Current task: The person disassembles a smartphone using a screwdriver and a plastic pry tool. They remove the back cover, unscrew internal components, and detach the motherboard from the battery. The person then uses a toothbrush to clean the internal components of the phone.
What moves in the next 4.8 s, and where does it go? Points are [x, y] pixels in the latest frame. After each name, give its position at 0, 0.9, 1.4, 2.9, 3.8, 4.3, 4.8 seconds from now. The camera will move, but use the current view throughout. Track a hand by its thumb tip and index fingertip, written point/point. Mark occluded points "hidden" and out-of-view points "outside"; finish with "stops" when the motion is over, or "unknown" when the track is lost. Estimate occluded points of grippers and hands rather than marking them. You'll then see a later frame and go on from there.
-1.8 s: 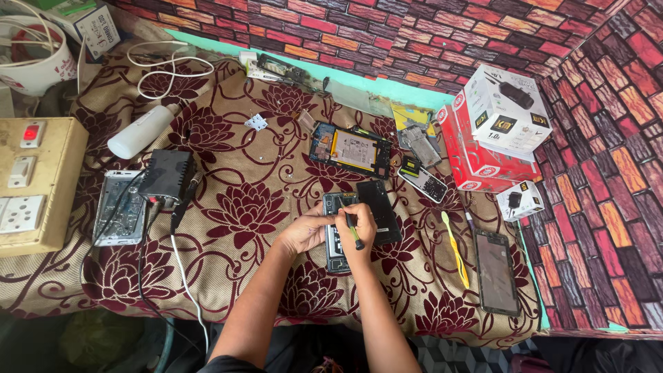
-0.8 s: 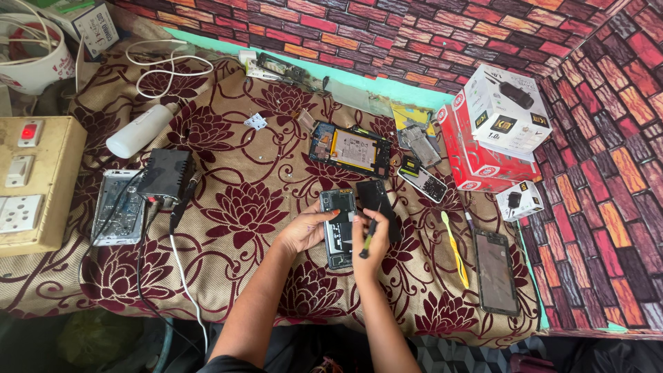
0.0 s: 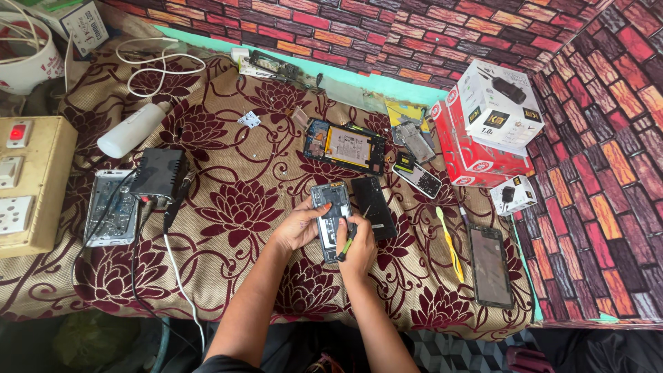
black smartphone with exposed internals: [334, 222] [323, 206] [333, 206] [323, 196] [324, 192] [323, 194] [319, 195]
black and yellow-green screwdriver: [347, 245] [336, 240] [350, 243] [349, 218] stops
left hand: [328, 206]/[334, 195] [310, 189]/[318, 183] [330, 209]/[328, 178] [324, 203]/[327, 182] [328, 206]/[327, 181] [327, 205]/[327, 181] [317, 192]/[320, 184]
right hand: [342, 220]/[352, 219] [317, 233]/[340, 218] [331, 227]/[348, 222] [329, 235]/[338, 209] [330, 237]/[338, 207] [330, 234]/[340, 207] [337, 235]/[336, 213]

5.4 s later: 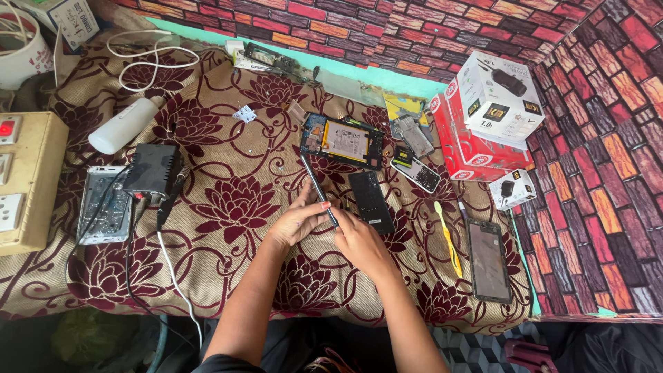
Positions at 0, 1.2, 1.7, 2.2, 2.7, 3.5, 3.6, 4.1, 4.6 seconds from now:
white-edged smartphone: hidden hidden hidden hidden hidden hidden hidden outside [490, 268]
left hand: [327, 205]/[315, 173] [338, 214]/[318, 180] [338, 217]/[316, 181] [338, 218]/[316, 183] [336, 220]/[320, 181] [326, 208]/[316, 182] [325, 208]/[316, 183] [327, 211]/[317, 185] [326, 210]/[321, 187]
right hand: [341, 233]/[336, 207] [334, 206]/[337, 179] [329, 205]/[343, 167] [329, 203]/[338, 169] [331, 204]/[339, 172] [302, 367]/[289, 357] [321, 358]/[306, 349] [386, 337]/[376, 322] [495, 282]/[485, 284]

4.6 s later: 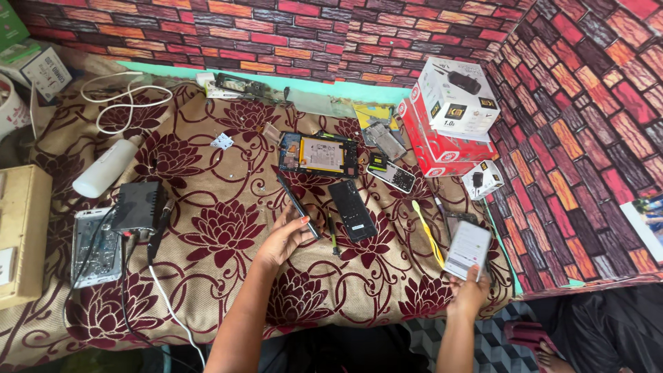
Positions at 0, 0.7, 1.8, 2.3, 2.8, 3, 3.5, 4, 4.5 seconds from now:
right hand: [476, 264]/[469, 267] [351, 247]/[351, 237] [325, 251]/[321, 227] [326, 251]/[334, 227] [327, 248]/[328, 233] [324, 248]/[324, 242] stops

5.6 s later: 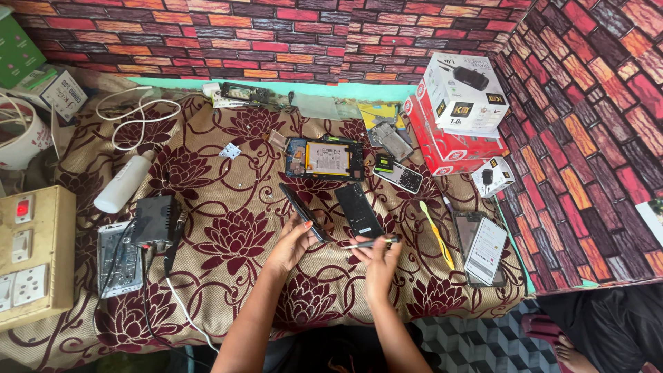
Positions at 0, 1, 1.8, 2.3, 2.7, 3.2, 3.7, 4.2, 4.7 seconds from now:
black and yellow-green screwdriver: [373, 242] [346, 271] [332, 273] [352, 261] [354, 257] [338, 276] [337, 275] [331, 272] [341, 266]
left hand: [311, 221]/[312, 206] [303, 215]/[312, 209] stops
right hand: [380, 236]/[376, 238] [329, 255]/[331, 247] [322, 254]/[323, 248] [332, 250]/[328, 243] [334, 249]/[330, 242] [328, 254]/[328, 249] [327, 253]/[328, 249] [325, 250]/[328, 244] [329, 247]/[329, 242]

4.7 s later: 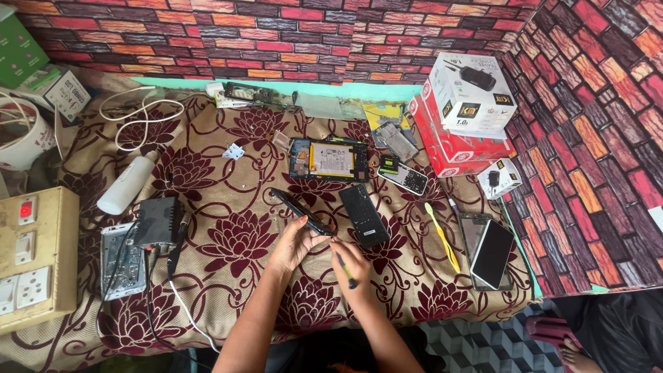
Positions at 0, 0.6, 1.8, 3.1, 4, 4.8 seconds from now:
black smartphone with exposed internals: [301, 212] [303, 213] [314, 217] [316, 217] [322, 224] [322, 218]
black and yellow-green screwdriver: [345, 268] [362, 246] [352, 271] [358, 254] [357, 270] [344, 272]
left hand: [308, 215]/[320, 216] [307, 216]/[313, 215] [324, 235]/[317, 208] stops

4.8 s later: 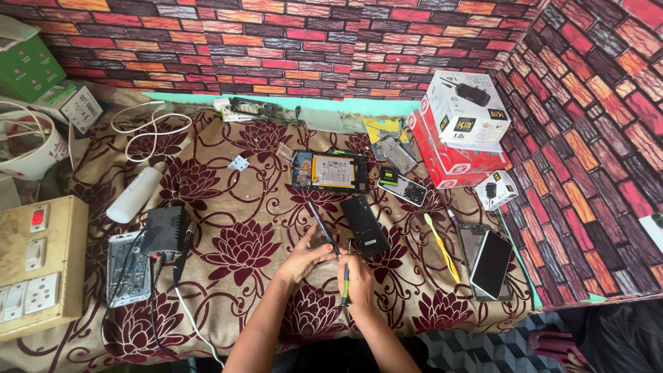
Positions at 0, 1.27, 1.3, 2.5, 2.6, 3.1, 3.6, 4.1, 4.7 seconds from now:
black smartphone with exposed internals: [324, 228] [315, 228] [315, 227] [311, 230] [308, 229] [309, 227] [310, 227] [311, 226] [316, 234]
black and yellow-green screwdriver: [346, 282] [334, 274] [333, 276] [360, 260] [352, 265] [348, 280] [334, 291] [330, 291] [365, 255]
left hand: [330, 247]/[321, 218] [319, 231]/[311, 210] [320, 232]/[309, 209] [309, 230]/[317, 217] [304, 224]/[316, 224] [304, 225]/[316, 219] [306, 228]/[314, 215] [309, 232]/[307, 212] [327, 247]/[326, 234]
right hand: [342, 258]/[344, 261] [326, 255]/[332, 255] [322, 258]/[329, 257] [333, 251]/[330, 246] [325, 258]/[322, 255] [322, 272]/[318, 269] [316, 269]/[317, 259] [311, 269]/[320, 264] [349, 242]/[352, 239]

